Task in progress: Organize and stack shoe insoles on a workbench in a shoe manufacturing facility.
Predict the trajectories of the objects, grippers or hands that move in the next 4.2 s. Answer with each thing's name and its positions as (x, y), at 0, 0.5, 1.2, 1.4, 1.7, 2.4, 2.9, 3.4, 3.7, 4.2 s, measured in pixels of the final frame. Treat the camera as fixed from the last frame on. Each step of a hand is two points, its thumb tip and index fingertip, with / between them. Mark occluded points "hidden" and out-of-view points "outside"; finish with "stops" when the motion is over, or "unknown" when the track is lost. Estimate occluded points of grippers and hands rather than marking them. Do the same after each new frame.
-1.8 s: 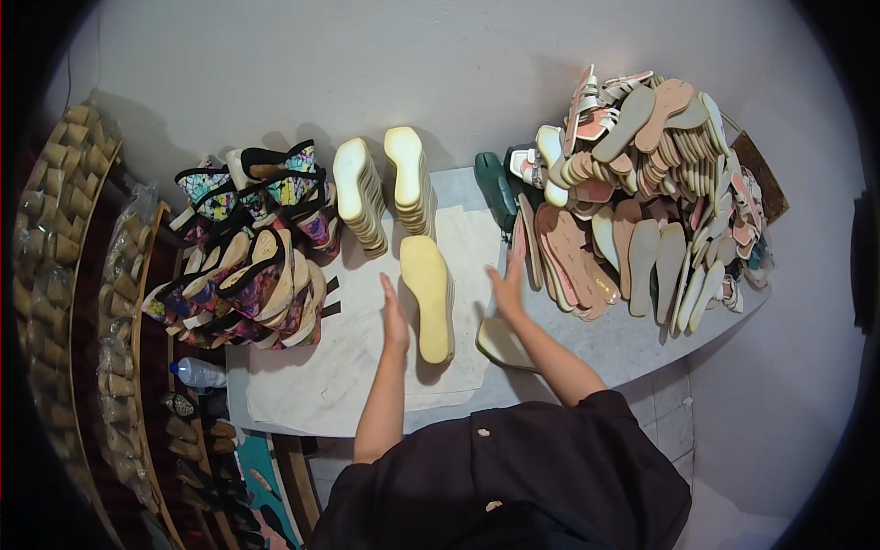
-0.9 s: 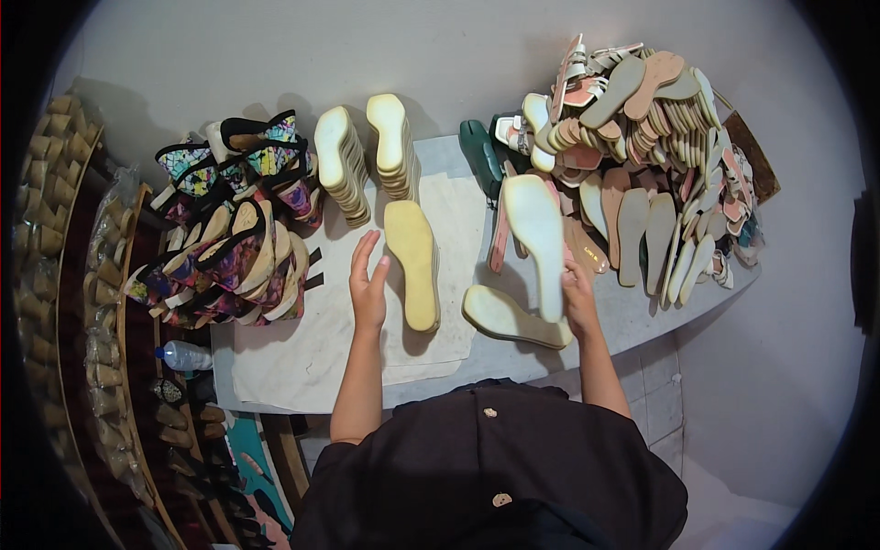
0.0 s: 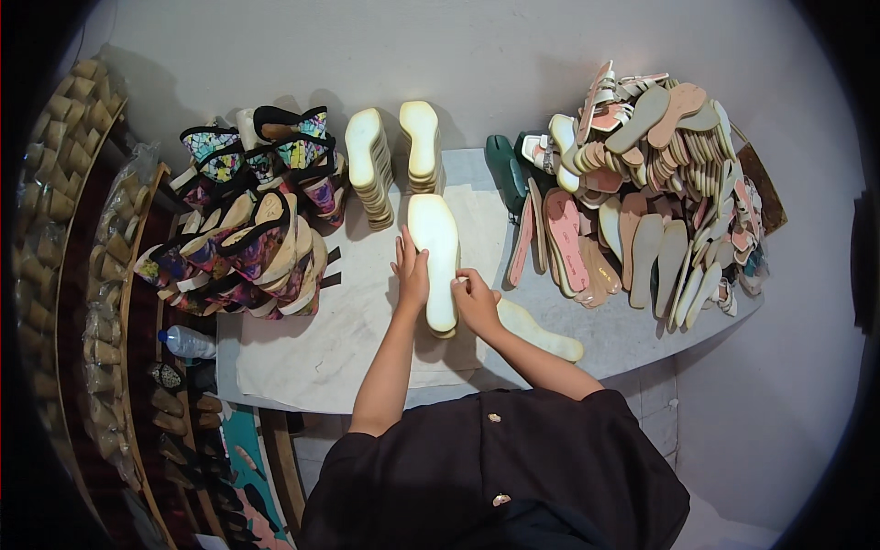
grey and pink insole: (567, 238) (567, 238) (567, 238) (568, 232) (563, 250) (448, 260) (437, 260) stops
white insole with yellowed edge: hidden hidden hidden hidden hidden (567, 241) (567, 241) (567, 241) (566, 237) (534, 297)
right hand: (453, 285)/(457, 280) (455, 287)/(461, 282) (556, 273)/(581, 257) (572, 272)/(589, 260) (576, 285)/(577, 276) (467, 297)/(474, 268) (447, 308)/(464, 274) (465, 296)/(484, 266) (562, 282)/(587, 264) (561, 341)/(567, 314)

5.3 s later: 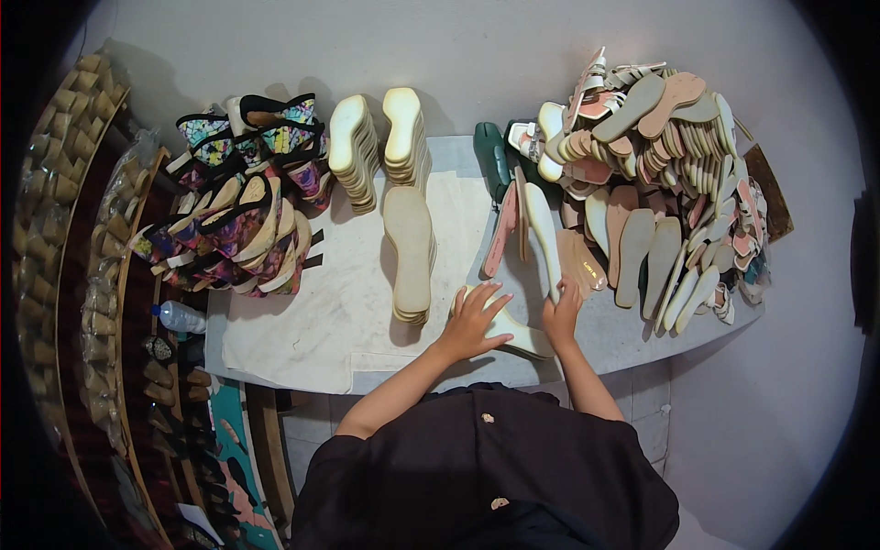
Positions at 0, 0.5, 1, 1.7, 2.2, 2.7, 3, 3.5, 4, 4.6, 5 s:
white insole with yellowed edge: (509, 327) (489, 327) (489, 327) (489, 327) (489, 327) hidden hidden hidden hidden hidden hidden
white insole with tan underside: (543, 241) (428, 233) (406, 250) stops
grey and pink insole: (500, 231) (500, 231) (500, 231) (500, 231) (529, 235) (520, 327) (515, 326) (515, 326) hidden hidden hidden
pale grey-white insole: (521, 213) (521, 213) (521, 213) (521, 213) (521, 213) (521, 213) (521, 213) (550, 211) (530, 307) (531, 321) (528, 340)
left hand: (507, 344)/(509, 296) (428, 257)/(393, 220) (383, 261)/(374, 237) (410, 277)/(399, 247) (431, 291)/(427, 259) (487, 348)/(515, 296) (483, 348)/(506, 297) (486, 349)/(500, 294) (498, 340)/(493, 304) (499, 327)/(512, 300) (481, 354)/(501, 323)
right hand: (548, 300)/(557, 284) (439, 321)/(432, 295) (419, 322)/(409, 299) (449, 286)/(461, 259) (537, 277)/(536, 263) (558, 345)/(550, 342) (543, 308)/(550, 295) (566, 258)/(573, 252) (563, 337)/(560, 333) (523, 345)/(531, 321) (514, 368)/(526, 333)

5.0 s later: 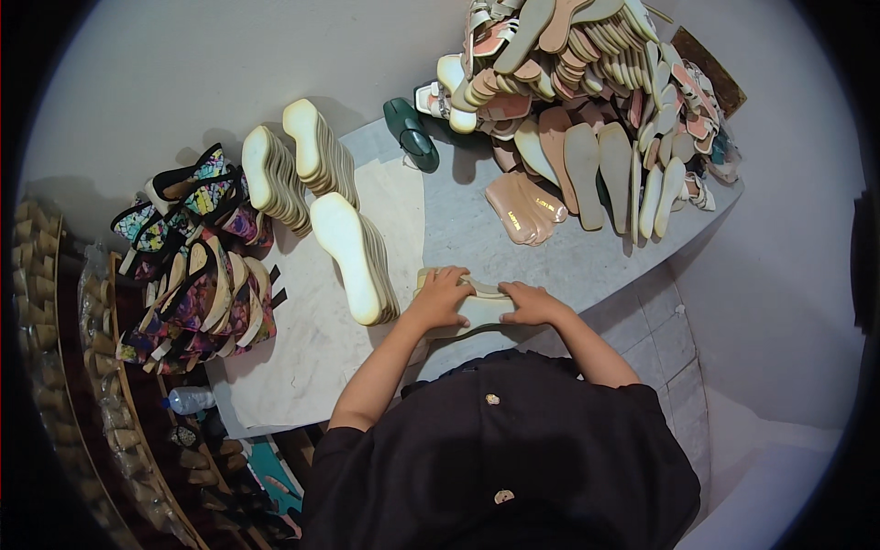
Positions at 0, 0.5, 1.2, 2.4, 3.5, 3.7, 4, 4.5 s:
pale grey-white insole: (481, 309) (489, 316) (510, 299) (495, 274) (508, 225) (510, 229) (474, 235) (349, 265)
small stack of cream insoles: (484, 291) (489, 294) (504, 279) (496, 294) (505, 278) stops
left hand: (463, 328)/(471, 291) (466, 323)/(476, 279) (489, 311)/(475, 259) (411, 272)/(421, 260) (422, 275)/(415, 261) (458, 282)/(426, 263) (476, 269)/(461, 251) (341, 273)/(320, 261)
right hand: (501, 330)/(501, 291) (511, 332)/(519, 293) (524, 312)/(538, 262) (534, 303)/(525, 259) (541, 265)/(539, 236) (544, 266)/(544, 237) (515, 276)/(515, 239) (410, 350)/(382, 291)

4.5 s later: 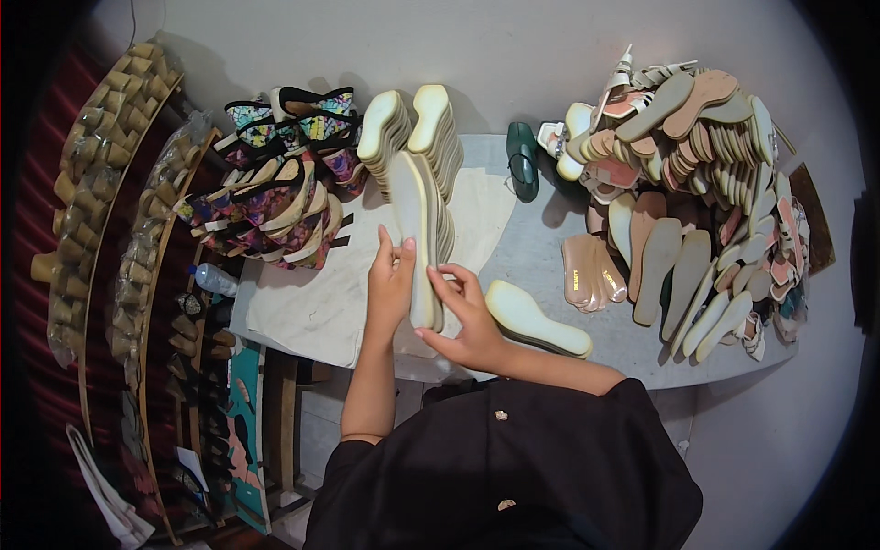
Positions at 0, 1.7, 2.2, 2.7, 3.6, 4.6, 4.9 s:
grey insole: (657, 268) (657, 268) (653, 256) (526, 315) (543, 329) hidden hidden
grey insole: (686, 282) (686, 282) (686, 282) (686, 282) (691, 270) (532, 307) (535, 307)
left hand: (403, 241)/(391, 223) (535, 313)/(532, 278) (522, 307)/(514, 276) (488, 301)/(482, 276) (524, 319)/(529, 294) (484, 286)/(487, 271) (491, 292)/(488, 273)
right hand: (423, 335)/(428, 272) (560, 325)/(576, 292) (635, 299)/(667, 280) (548, 353)/(552, 319) (672, 302)/(703, 284) (540, 347)/(543, 306) (530, 347)/(537, 305)

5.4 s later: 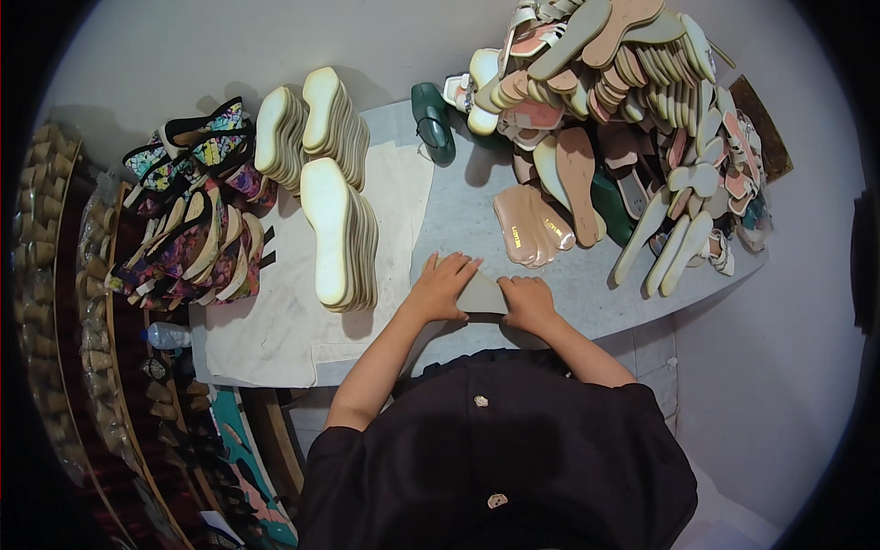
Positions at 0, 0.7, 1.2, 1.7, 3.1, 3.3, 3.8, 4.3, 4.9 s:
white insole with yellowed toe and heel: (549, 169) (558, 180) (462, 226) (429, 238) (338, 252) (439, 258) (448, 270) (493, 283) (484, 285)
white insole with tan underside: (579, 183) (574, 184) (522, 216) (513, 223) (498, 229) (544, 204) (552, 217) (583, 218) (413, 228)
left hand: (467, 315)/(478, 259) (482, 310)/(484, 254) (470, 237)/(481, 232) (441, 254)/(441, 246) (384, 272)/(306, 251) (464, 268)/(403, 261) (444, 300)/(473, 269) (507, 316)/(523, 288) (461, 258)/(428, 225)
right hand: (506, 326)/(503, 279) (570, 227)/(584, 205) (542, 248)/(529, 238) (541, 253)/(531, 243) (514, 288)/(533, 244) (541, 265)/(566, 231) (548, 273)/(573, 240) (569, 275)/(595, 246) (449, 315)/(468, 234)

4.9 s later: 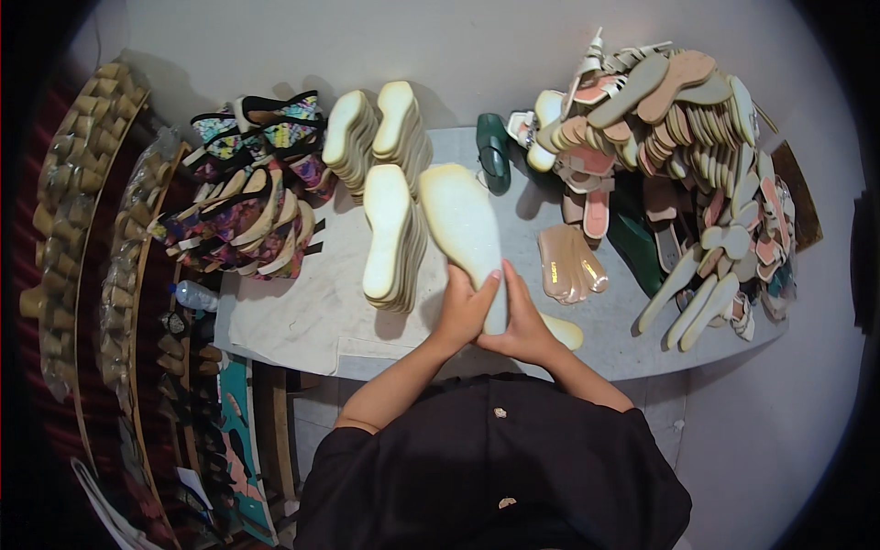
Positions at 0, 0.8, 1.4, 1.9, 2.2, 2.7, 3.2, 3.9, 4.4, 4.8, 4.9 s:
white insole with tan underside: (467, 241) (384, 209) (385, 213) (383, 214) (383, 215) (379, 222) stops
white insole with yellowed edge: (670, 286) (670, 286) (670, 286) (670, 286) (670, 286) (670, 286) (678, 281) (514, 307) (529, 319) stops
left hand: (503, 278)/(478, 243) (401, 235)/(354, 202) (404, 238)/(358, 208) (401, 243)/(356, 208) (405, 241)/(357, 204) (512, 321)/(531, 267) (504, 342)/(531, 301) (455, 287)/(447, 258) (516, 311)/(523, 285) stops
right hand: (481, 329)/(513, 258) (512, 311)/(523, 253) (522, 311)/(528, 266) (529, 313)/(532, 277) (534, 312)/(537, 278) (537, 346)/(543, 302) (631, 298)/(666, 291) (552, 355)/(552, 314) (651, 315)/(693, 313) (669, 330)/(687, 334) (665, 334)/(679, 338)

